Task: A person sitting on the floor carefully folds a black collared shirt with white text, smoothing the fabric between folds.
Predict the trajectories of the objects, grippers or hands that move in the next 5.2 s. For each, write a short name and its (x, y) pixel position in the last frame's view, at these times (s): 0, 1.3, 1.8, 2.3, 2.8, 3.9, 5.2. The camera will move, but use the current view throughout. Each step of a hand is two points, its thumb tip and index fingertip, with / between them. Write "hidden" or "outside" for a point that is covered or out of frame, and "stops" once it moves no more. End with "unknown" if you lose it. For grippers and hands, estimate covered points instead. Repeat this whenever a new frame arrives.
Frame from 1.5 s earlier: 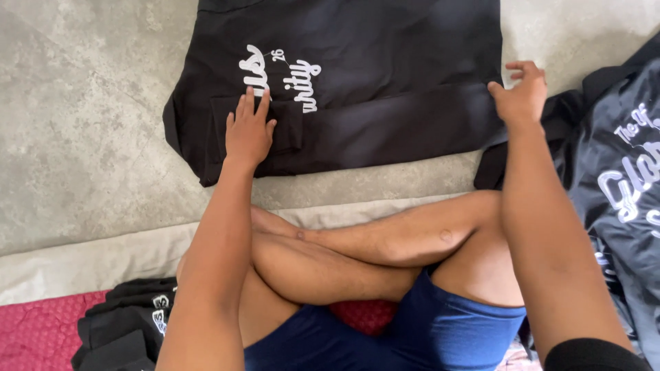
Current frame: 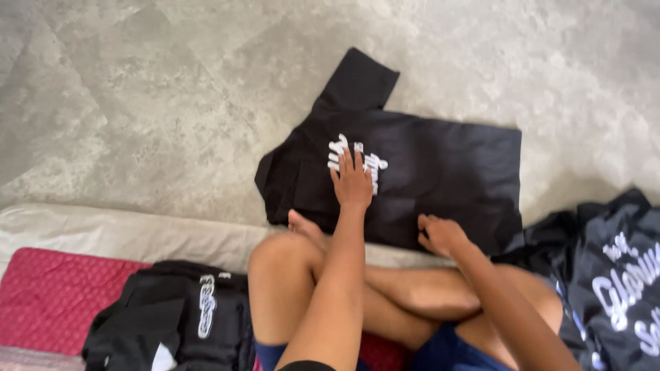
black collared shirt with white text: (392, 175) (387, 155) (388, 153) (394, 177) (394, 189) (400, 191) (397, 171)
left hand: (367, 170)/(357, 152) (363, 168)/(351, 147) (372, 166)/(356, 158) (345, 150)/(345, 165) (339, 209)/(332, 226) (378, 220)/(374, 242) (373, 178)/(360, 162)
right hand: (420, 236)/(424, 228) (376, 67)/(381, 62) (397, 158)/(379, 147) (475, 153)/(472, 146) (495, 196)/(498, 191) (513, 215)/(522, 218) (501, 200)/(511, 191)

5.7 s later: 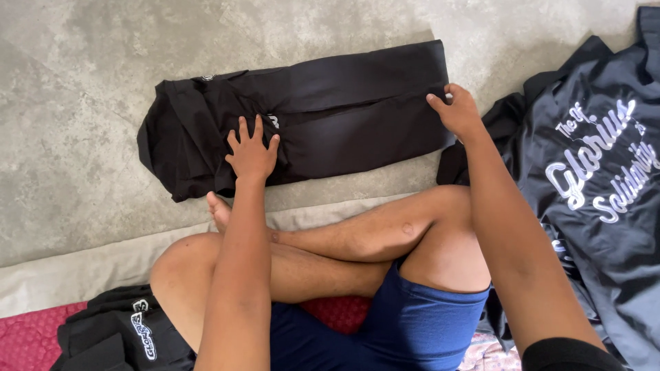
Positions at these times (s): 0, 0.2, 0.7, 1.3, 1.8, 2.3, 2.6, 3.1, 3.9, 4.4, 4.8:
black collared shirt with white text: (297, 118) (296, 119) (296, 120) (296, 119) (297, 120) (296, 121) (295, 122) (296, 120) (294, 121) (325, 115) (322, 118)
left hand: (276, 136)/(258, 119) (275, 136)/(257, 119) (275, 136)/(258, 119) (296, 116)/(292, 96) (304, 118)/(294, 105) (306, 125)/(294, 111) (306, 125)/(294, 111) (308, 125)/(295, 107) (328, 131)/(320, 105) (238, 145)/(227, 141) (240, 152)/(225, 146)
right hand: (425, 99)/(434, 99) (427, 115)/(432, 116) (438, 130)/(446, 132) (443, 82)/(450, 84) (447, 89)/(452, 89) (435, 113)/(441, 105) (437, 114)/(441, 106) (436, 102)/(442, 95) (377, 110)/(385, 82) (401, 112)/(408, 83) (317, 187)/(309, 155)

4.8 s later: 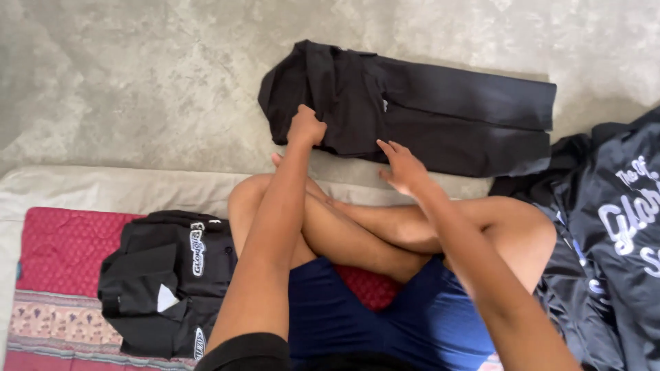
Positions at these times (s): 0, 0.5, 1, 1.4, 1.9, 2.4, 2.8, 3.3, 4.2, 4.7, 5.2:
black collared shirt with white text: (404, 111) (399, 112) (389, 115) (385, 114) (387, 108) (380, 125) (377, 116) (378, 114) (385, 114) (385, 114) (373, 109)
left hand: (324, 123)/(310, 116) (322, 105)/(333, 96) (313, 119)/(307, 96) (313, 108)/(326, 80) (319, 124)/(327, 115) (319, 134)/(318, 121) (318, 83)/(320, 93) (308, 92)/(309, 101) (342, 111)/(334, 91) (334, 106)/(324, 87) (336, 107)/(328, 79)
right hand: (383, 171)/(383, 141) (373, 159)/(377, 133) (376, 131)/(373, 127) (403, 118)/(399, 106) (372, 148)/(372, 122) (390, 141)/(387, 138) (398, 85)/(396, 97) (381, 91)/(391, 92) (402, 127)/(416, 107) (470, 132)/(493, 110) (509, 140)/(519, 145)

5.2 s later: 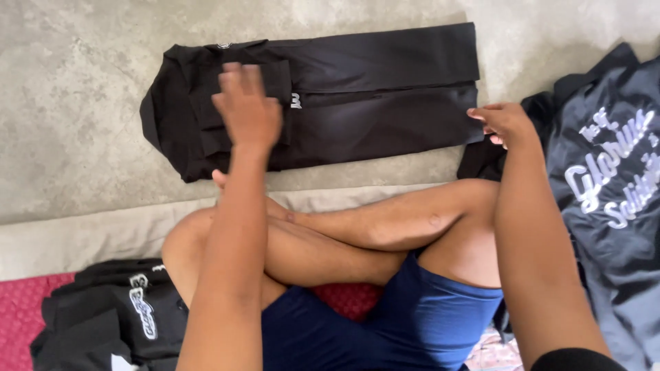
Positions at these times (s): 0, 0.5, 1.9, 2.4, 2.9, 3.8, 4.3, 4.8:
black collared shirt with white text: (315, 103) (325, 111) (320, 111) (327, 110) (354, 112) (318, 106) (310, 107) (297, 110)
left hand: (270, 104)/(254, 71) (321, 148)/(294, 104) (436, 120)/(411, 93) (437, 131)/(412, 108) (433, 105)/(415, 98) (398, 115)/(394, 86) (413, 53)/(409, 47) (400, 109)/(405, 88)
right hand: (469, 113)/(480, 116) (466, 120)/(474, 120) (456, 99)/(458, 106) (457, 100)/(461, 104) (474, 87)/(479, 81) (411, 97)/(420, 69) (394, 116)/(404, 89) (414, 107)/(425, 92)

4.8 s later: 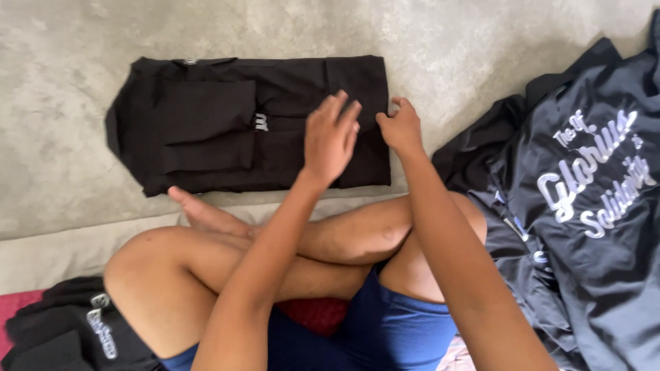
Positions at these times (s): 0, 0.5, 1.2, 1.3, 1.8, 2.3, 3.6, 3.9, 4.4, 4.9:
black collared shirt with white text: (253, 125) (267, 131) (307, 115) (327, 112) (329, 114) (263, 122) (303, 114) (353, 73) (314, 80) (301, 138)
left hand: (357, 121)/(359, 99) (386, 115)/(372, 90) (416, 81)/(406, 56) (434, 83)/(420, 62) (411, 79)/(406, 53) (232, 114)/(241, 99) (223, 126)/(261, 113) (219, 122)/(228, 116) (264, 125)/(247, 117) (217, 126)/(208, 126)
right hand: (380, 114)/(393, 98) (388, 111)/(385, 95) (411, 92)/(390, 92) (418, 91)/(397, 90) (399, 84)/(384, 74) (237, 123)/(230, 106) (349, 114)/(360, 115) (374, 107)/(378, 112) (361, 133)/(387, 111) (388, 118)/(396, 107)

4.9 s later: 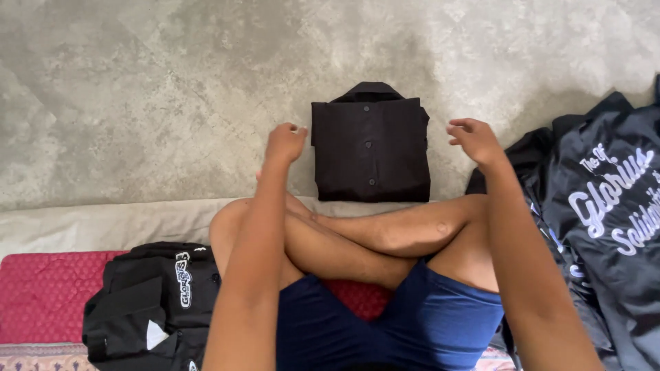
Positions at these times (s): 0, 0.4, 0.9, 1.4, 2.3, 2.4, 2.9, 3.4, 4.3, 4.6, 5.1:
black collared shirt with white text: (370, 144) (370, 141) (372, 134) (375, 132) (376, 141) (372, 134) (370, 125) (372, 128) (376, 141) (376, 137) (374, 128)
left hand: (306, 129)/(295, 131) (325, 119)/(309, 119) (333, 108)/(325, 110) (326, 103)/(324, 99) (331, 159)/(317, 168) (324, 152)/(315, 158) (335, 164)/(319, 159) (327, 152)/(311, 150) (329, 123)/(318, 126) (325, 116)/(321, 122) (350, 119)/(339, 96)
right hand: (447, 130)/(450, 125) (413, 124)/(422, 119) (404, 117)/(411, 111) (426, 106)/(419, 110) (418, 155)/(431, 145) (420, 147)/(431, 135) (422, 159)/(427, 151) (420, 151)/(429, 148) (423, 120)/(430, 117) (428, 114)/(429, 111) (390, 121)/(398, 99)

